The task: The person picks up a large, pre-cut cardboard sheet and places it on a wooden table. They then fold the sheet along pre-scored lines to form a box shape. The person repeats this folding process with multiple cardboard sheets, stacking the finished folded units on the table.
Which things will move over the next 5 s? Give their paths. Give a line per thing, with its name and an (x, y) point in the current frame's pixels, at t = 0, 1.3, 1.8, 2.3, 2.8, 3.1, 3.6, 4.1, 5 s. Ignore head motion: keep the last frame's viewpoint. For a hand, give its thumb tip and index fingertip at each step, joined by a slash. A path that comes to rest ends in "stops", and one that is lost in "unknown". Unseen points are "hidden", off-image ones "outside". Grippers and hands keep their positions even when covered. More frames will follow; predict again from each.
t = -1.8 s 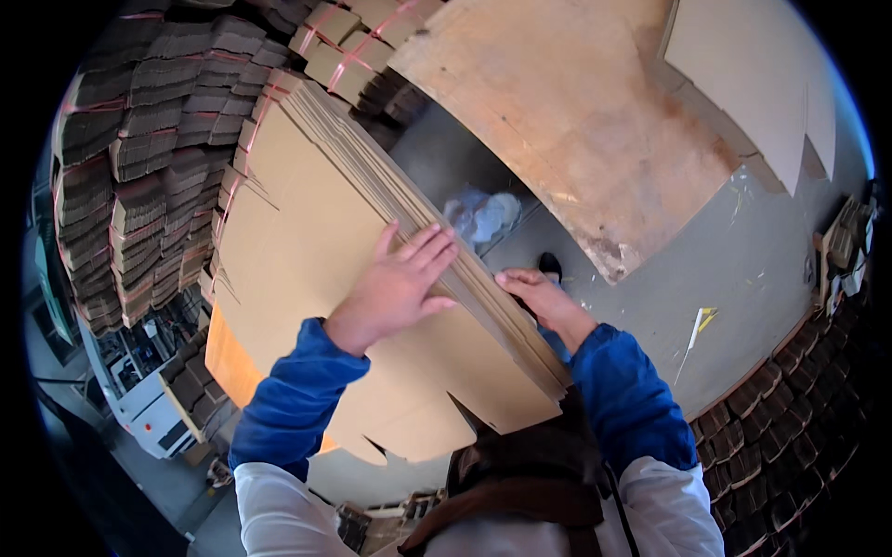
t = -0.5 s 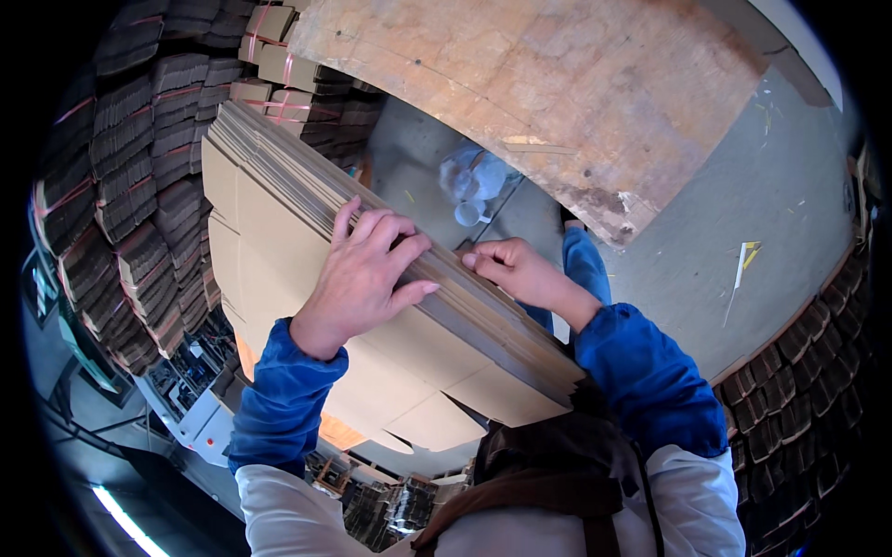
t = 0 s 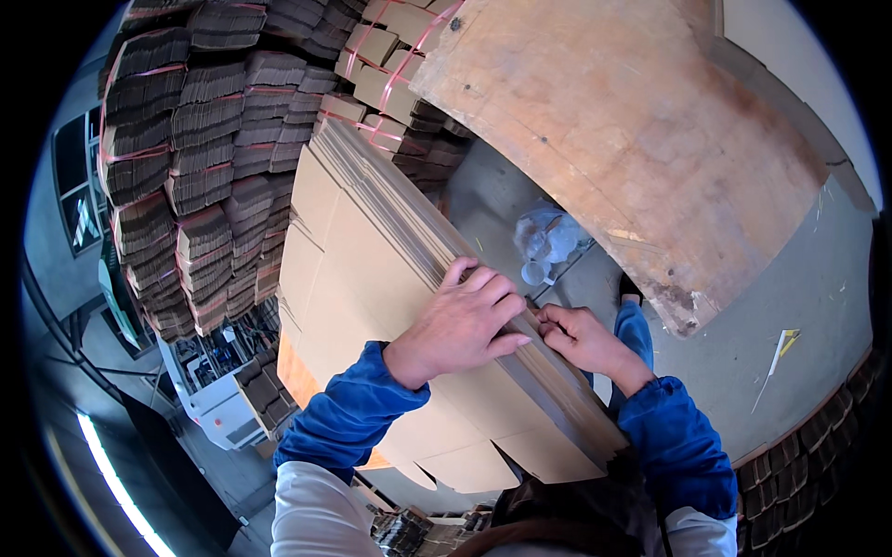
stack of pre-cut cardboard sheets: (418, 327) (418, 331) (437, 336) (436, 334) (417, 333) (422, 329) (435, 334) (432, 332) (425, 330)
left hand: (522, 341)/(515, 311) (517, 345)/(510, 319) (497, 338)/(506, 314) (493, 341)/(497, 322) (498, 351)/(496, 333) (496, 345)/(496, 329) (481, 354)/(490, 336) (487, 359)/(496, 339) (487, 361)/(491, 345)
right hand: (540, 331)/(538, 324) (533, 325)/(538, 327) (533, 326)/(536, 330) (526, 340)/(539, 334) (524, 338)/(547, 335) (524, 337)/(547, 334) (523, 338)/(547, 335) (515, 352)/(542, 337) (521, 351)/(548, 334)

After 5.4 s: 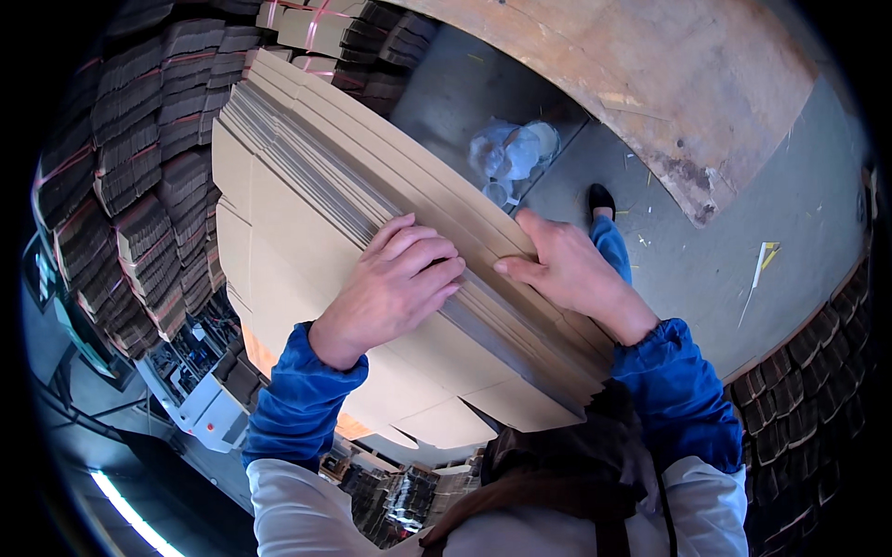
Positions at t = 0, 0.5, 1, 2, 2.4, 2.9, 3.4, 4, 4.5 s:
stack of pre-cut cardboard sheets: (390, 265) (389, 260) (371, 255) (387, 267) (383, 262) (353, 261) (378, 266) stops
left hand: (447, 290)/(458, 268) (447, 294)/(455, 271) (456, 294)/(455, 279) (439, 299)/(449, 278) (438, 302)/(444, 283) (445, 300)/(446, 292) (436, 304)/(448, 286) (443, 308)/(444, 296) (439, 308)/(437, 297)
right hand: (502, 264)/(531, 240) (494, 274)/(525, 238) (498, 278)/(526, 239) (489, 284)/(512, 201) (492, 285)/(511, 201) (491, 285)/(510, 195) (491, 300)/(496, 258) stops

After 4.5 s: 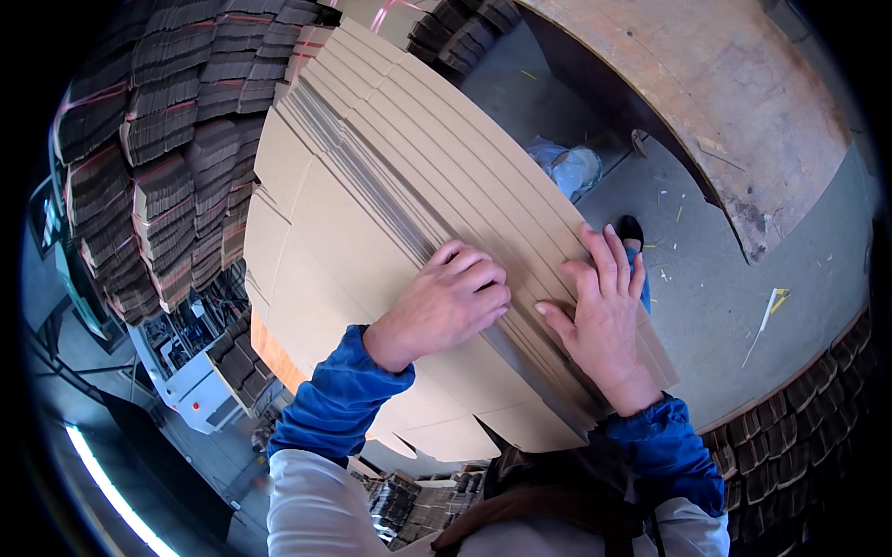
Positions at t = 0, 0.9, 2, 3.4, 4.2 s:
stack of pre-cut cardboard sheets: (439, 258) (456, 266) (448, 275) (454, 264) (456, 266)
left hand: (499, 313)/(501, 301) (484, 317)/(493, 301) (474, 325)/(489, 308) (466, 330)/(484, 310) (465, 338)/(479, 315)
right hand: (549, 307)/(569, 270) (531, 312)/(551, 266) (536, 306)/(555, 253) (531, 344)/(530, 329) (518, 344)/(524, 344)

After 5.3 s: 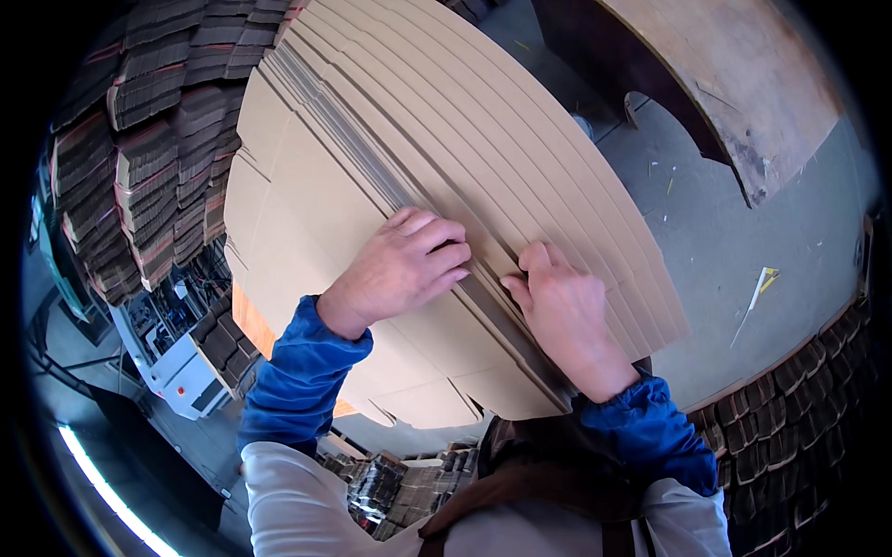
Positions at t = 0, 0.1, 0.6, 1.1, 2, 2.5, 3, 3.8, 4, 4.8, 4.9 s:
stack of pre-cut cardboard sheets: (439, 216) (441, 219) (450, 219) (449, 209) (434, 210) (423, 209) (426, 226) (423, 236) (440, 274) (449, 285) (448, 274)
left hand: (457, 275)/(464, 256) (456, 274)/(466, 257) (451, 278)/(460, 262) (444, 287)/(458, 270) (458, 281)/(462, 264) (452, 281)/(453, 265) (455, 278)/(450, 262) (456, 272)/(447, 258) (455, 254)/(450, 241) (429, 206)/(415, 196) (427, 207)/(412, 200)
right hand: (512, 281)/(532, 275) (510, 287)/(528, 281) (507, 324)/(506, 303) (502, 322)/(502, 302) (504, 302)/(512, 298) (510, 296)/(518, 295) (499, 292)/(519, 281) (500, 286)/(520, 274) (503, 271)/(522, 253) (682, 399)/(684, 395) (680, 403)/(682, 401)

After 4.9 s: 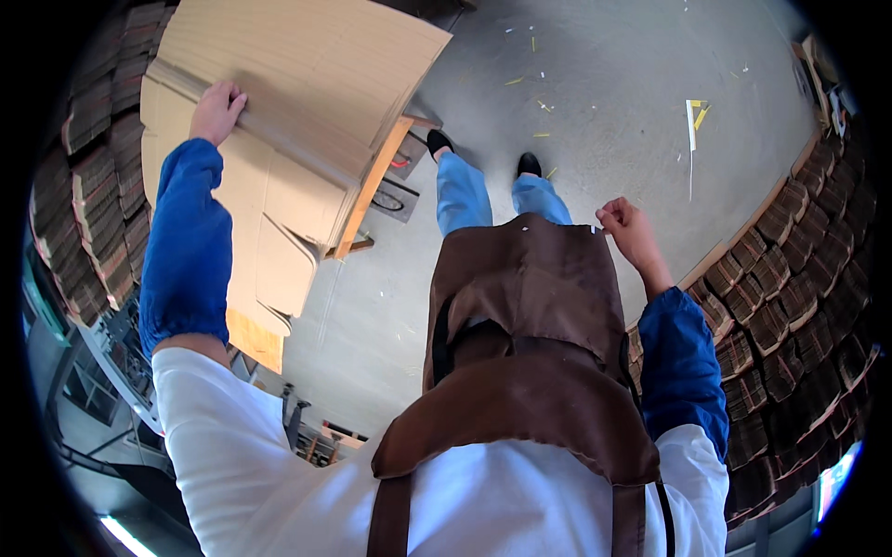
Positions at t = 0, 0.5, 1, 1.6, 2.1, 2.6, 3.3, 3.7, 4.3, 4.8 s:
stack of pre-cut cardboard sheets: (279, 146) (266, 140) (263, 143) (235, 114) (224, 100) (227, 96) (227, 100) (225, 103) (234, 103) (239, 103)
left hand: (241, 96)/(233, 97) (240, 98)/(231, 99) (239, 103)/(232, 104) (247, 106)/(246, 101) (241, 129)/(240, 115) (252, 119)/(240, 112) (252, 114)/(239, 110) (253, 114)/(239, 109) (244, 122)/(239, 109) (230, 139)/(231, 116)
right hand: (598, 209)/(604, 212) (597, 227)/(600, 232) (634, 234)/(634, 238) (307, 123)/(305, 98) (291, 130)/(284, 91) (298, 162)/(318, 147) (302, 154)/(319, 146) (303, 131)/(318, 123) (294, 129)/(311, 121) (284, 132)/(305, 122)

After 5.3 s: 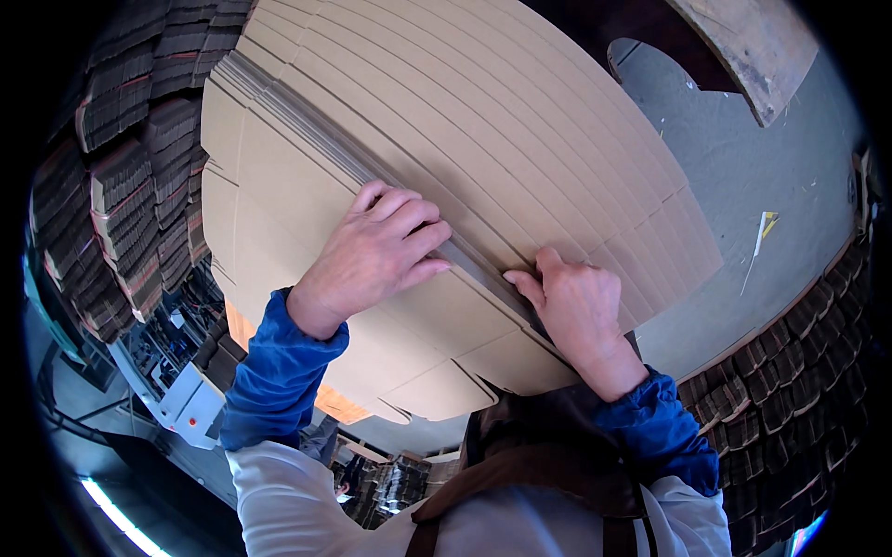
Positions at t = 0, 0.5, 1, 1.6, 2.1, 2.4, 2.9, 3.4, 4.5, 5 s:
stack of pre-cut cardboard sheets: (442, 199) (442, 199) (444, 198) (406, 182) (426, 198) (409, 189) (425, 206) (428, 208) (412, 196) (425, 215)
left hand: (435, 267)/(439, 235) (430, 273)/(441, 236) (436, 273)/(435, 243) (442, 280)/(436, 254) (429, 288)/(426, 259) (430, 288)/(426, 260) (410, 292)/(422, 259) (411, 291)/(414, 265) (416, 298)/(417, 274) (406, 301)/(408, 279)
right hand: (511, 279)/(549, 278) (512, 277)/(550, 281) (506, 278)/(544, 276) (510, 271)/(537, 265) (495, 285)/(524, 273) (498, 283)/(524, 271) (496, 282)/(525, 273) (492, 282)/(525, 275) (492, 283)/(518, 266) (473, 302)/(499, 280)

